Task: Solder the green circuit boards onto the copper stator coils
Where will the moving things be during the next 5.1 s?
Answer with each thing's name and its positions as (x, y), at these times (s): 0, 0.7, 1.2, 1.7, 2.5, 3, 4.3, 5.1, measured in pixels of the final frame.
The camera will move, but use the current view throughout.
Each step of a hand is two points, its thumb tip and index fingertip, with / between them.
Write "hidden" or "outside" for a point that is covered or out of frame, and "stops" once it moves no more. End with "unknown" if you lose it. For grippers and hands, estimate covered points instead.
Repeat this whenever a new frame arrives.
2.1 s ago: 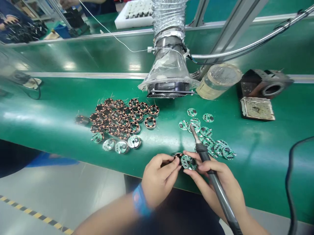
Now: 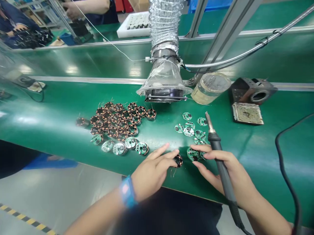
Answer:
soldering iron: (220, 163) (198, 168) (193, 165) (199, 170) (212, 180) (207, 189) (195, 171) (214, 188)
round green circuit board: (193, 154) (177, 159) stops
copper stator coil: (178, 160) (171, 158) stops
left hand: (167, 168)/(180, 168) (165, 161)/(169, 161) (164, 160)/(172, 153) (165, 155)/(168, 158) (167, 156)/(167, 159) (166, 156)/(166, 160) (171, 164)/(179, 162) (167, 159)/(167, 161)
right hand: (198, 165)/(203, 158) (183, 167)/(181, 160) (183, 165)/(175, 157) unknown

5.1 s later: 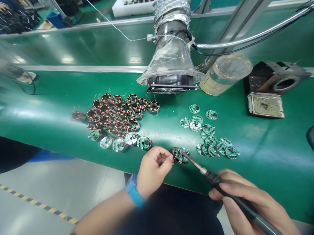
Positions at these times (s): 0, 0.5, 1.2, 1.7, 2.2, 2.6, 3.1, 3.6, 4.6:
soldering iron: (230, 194) (224, 199) (203, 173) (208, 177) (223, 187) (236, 213) (232, 213) (242, 203) (209, 180)
round green circuit board: (182, 155) (183, 154) (182, 154) (184, 159) (185, 160) (187, 160) (186, 160) (186, 160) (188, 163)
copper stator coil: (179, 156) (180, 156) (179, 156) (182, 162) (183, 162) (184, 163) stops
left hand: (171, 156)/(172, 159) (171, 157)/(171, 160) (171, 156)/(172, 160) (177, 153)/(181, 150) (176, 162)/(182, 158) (178, 163)/(183, 163) (178, 163)/(182, 161) (176, 162)/(182, 161) (180, 169)/(189, 163)
right hand: (224, 193)/(222, 187) (218, 196)/(213, 190) (183, 162)/(188, 157) (189, 167)/(190, 164) (204, 177)/(204, 167) (232, 215)/(231, 210) (227, 210)/(227, 208) (223, 196)/(219, 186) (189, 174)/(192, 172)

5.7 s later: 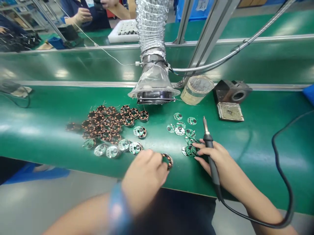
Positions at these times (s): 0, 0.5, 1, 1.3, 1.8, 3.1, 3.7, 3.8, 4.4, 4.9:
soldering iron: (212, 163) (193, 169) (187, 172) (186, 170) (203, 188) hidden (187, 172) (187, 173) (205, 188) (198, 191)
round green circuit board: (191, 151) (172, 159) (167, 162) (167, 161) (167, 160) stops
left hand: (164, 165)/(160, 166) (157, 176)/(159, 171) (160, 163)/(165, 161) (156, 164)/(166, 158) (160, 162)/(161, 163) (161, 160)/(160, 163) (164, 164)/(167, 163) (160, 163)/(166, 159) (161, 161)/(161, 164) (161, 162)/(161, 164)
right hand: (198, 157)/(198, 154) (178, 170)/(178, 163) (171, 172)/(173, 168) (172, 170)/(171, 166) (199, 199)/(194, 181) unknown

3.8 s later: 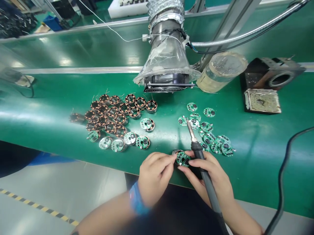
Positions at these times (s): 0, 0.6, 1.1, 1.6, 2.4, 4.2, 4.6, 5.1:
soldering iron: (205, 174) (231, 198) (222, 200) (224, 188) (209, 175) (227, 204) (208, 176) (223, 176)
round green circuit board: (182, 158) (182, 158) (183, 158) (183, 159) (185, 157) (186, 157) (183, 158) (196, 163)
copper stator coil: (178, 157) (178, 158) (178, 157) (178, 158) (182, 160) (183, 160) (181, 160) (185, 160)
left hand: (172, 161)/(178, 156) (173, 159)/(172, 162) (172, 160)/(172, 162) (172, 160)/(172, 162) (177, 157)/(184, 152) (176, 157)/(181, 156) (175, 158)/(180, 155) (183, 164)/(188, 158)
right hand: (183, 167)/(188, 163) (223, 196)/(219, 188) (220, 199)/(214, 196) (209, 185)/(204, 176) (189, 165)/(193, 159) (224, 209)/(224, 204) (192, 170)/(189, 164) (198, 173)/(210, 169)

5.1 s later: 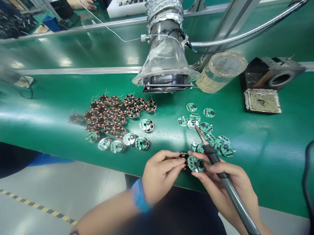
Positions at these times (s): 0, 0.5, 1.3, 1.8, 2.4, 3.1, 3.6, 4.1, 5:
soldering iron: (223, 178) (218, 180) (201, 177) (220, 178) (248, 181) (217, 178) (225, 181) (240, 213) (249, 213)
round green circuit board: (195, 164) (193, 163) (181, 157) (163, 138) stops
copper stator coil: (184, 161) (184, 159) (177, 156) (163, 141) stops
round green circuit board: hidden hidden hidden hidden (209, 162) (190, 166) stops
copper stator coil: (134, 113) (134, 113) (134, 111) (135, 110) (188, 168) (185, 165) stops
left hand: (183, 165)/(188, 159) (181, 168)/(190, 159) (133, 119)/(134, 112) (140, 117)/(136, 115) (178, 174)/(185, 171) (179, 169)/(185, 169) (173, 164)/(177, 158) (178, 164)/(181, 169) (177, 163)/(181, 169)
right hand: (198, 174)/(210, 170) (194, 172)/(202, 170) (182, 168)/(184, 162) unknown

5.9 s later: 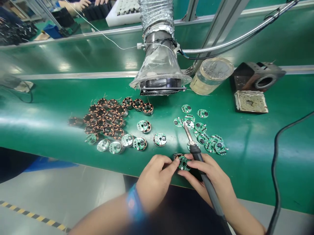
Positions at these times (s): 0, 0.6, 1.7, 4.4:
soldering iron: (204, 176) (228, 206) (231, 194) (223, 183)
left hand: (172, 167)/(182, 159) (172, 163)/(175, 166) (173, 164)/(175, 167) (175, 163)/(178, 162)
right hand: (184, 172)/(186, 163) (225, 208)/(222, 202) (213, 192)/(209, 182) (204, 181)/(197, 174)

